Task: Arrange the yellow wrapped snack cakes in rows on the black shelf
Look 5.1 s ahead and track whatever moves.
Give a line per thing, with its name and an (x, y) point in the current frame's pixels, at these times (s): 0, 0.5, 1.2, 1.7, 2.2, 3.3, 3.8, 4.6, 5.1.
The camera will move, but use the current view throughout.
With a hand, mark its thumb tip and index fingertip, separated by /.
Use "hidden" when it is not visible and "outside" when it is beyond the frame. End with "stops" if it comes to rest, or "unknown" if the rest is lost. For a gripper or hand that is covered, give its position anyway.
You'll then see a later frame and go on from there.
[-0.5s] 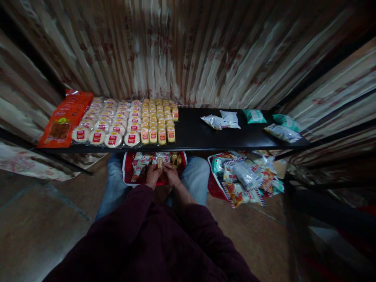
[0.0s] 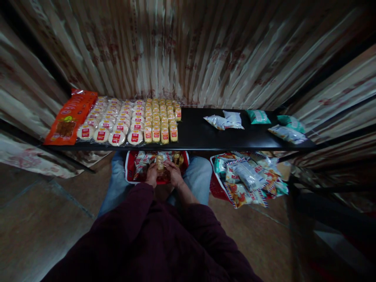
yellow wrapped snack cake: (160, 164) (160, 167) (165, 165) (172, 159) (183, 153) (186, 124) (182, 120) (181, 119) (180, 118)
left hand: (158, 165)/(159, 163) (157, 167)/(159, 165) (163, 169)/(164, 164) (167, 167)/(171, 162) (178, 162)/(183, 154) (190, 134)/(191, 128) unknown
right hand: (165, 165)/(165, 162) (166, 164)/(166, 162) (164, 166)/(165, 166) (173, 164)/(173, 159) (186, 158)/(186, 153) (188, 129)/(188, 125) (186, 126)/(184, 121) (181, 130)/(177, 122) (181, 130)/(175, 121)

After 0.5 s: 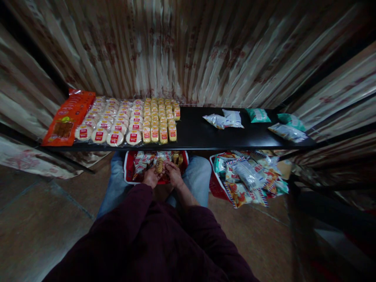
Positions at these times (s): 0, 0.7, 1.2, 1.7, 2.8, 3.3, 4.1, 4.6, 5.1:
yellow wrapped snack cake: (160, 167) (164, 165) (172, 159) (183, 152) (185, 124) (182, 119) (180, 119) stops
left hand: (157, 167)/(159, 165) (162, 169)/(163, 164) (167, 167)/(170, 162) (177, 162)/(182, 154) (189, 133)/(190, 127) unknown
right hand: (166, 164)/(165, 162) (164, 166)/(164, 166) (172, 164)/(172, 159) (185, 158)/(185, 152) (188, 129)/(188, 124) (185, 125)/(183, 121) (181, 129)/(176, 122) stops

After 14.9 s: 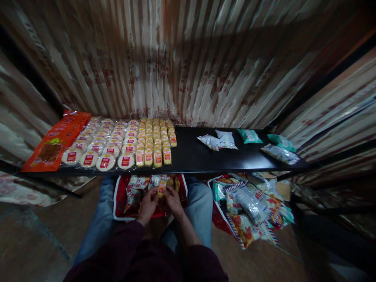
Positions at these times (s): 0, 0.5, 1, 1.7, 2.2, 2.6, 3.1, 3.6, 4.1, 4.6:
yellow wrapped snack cake: (162, 189) (172, 183) (181, 168) (179, 152) (175, 146) stops
left hand: (159, 197)/(158, 189) (164, 195)/(169, 185) (173, 179)/(177, 169) (182, 164)/(182, 156) (182, 159)/(179, 151) (183, 158)/(179, 150) (182, 157)/(178, 148) (183, 156)/(177, 148) (182, 156)/(177, 147) (184, 160)/(180, 153)

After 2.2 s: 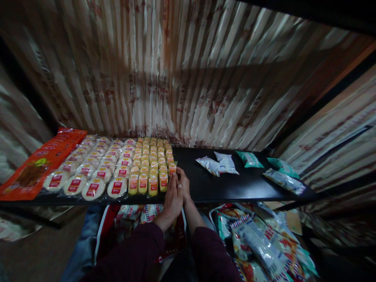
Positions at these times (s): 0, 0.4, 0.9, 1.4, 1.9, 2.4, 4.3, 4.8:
left hand: (179, 186)/(175, 175) (180, 184)/(176, 174) (179, 184)/(175, 172) (180, 183)/(174, 172) (179, 183)/(174, 171) (182, 188)/(176, 177) (141, 250)/(142, 233) (140, 238)/(141, 240)

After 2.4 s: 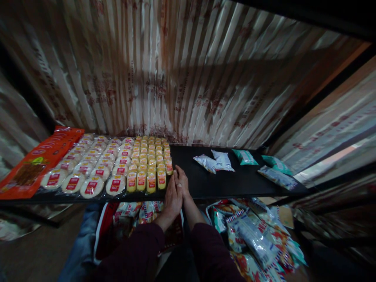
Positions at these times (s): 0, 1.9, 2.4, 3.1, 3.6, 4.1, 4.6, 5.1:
left hand: (180, 185)/(174, 175) (139, 246)/(141, 230) (138, 235)/(140, 236) (141, 232)/(143, 232) (135, 247)/(135, 241) (149, 229)/(150, 229) (123, 232)/(127, 229) (126, 231)/(127, 224)

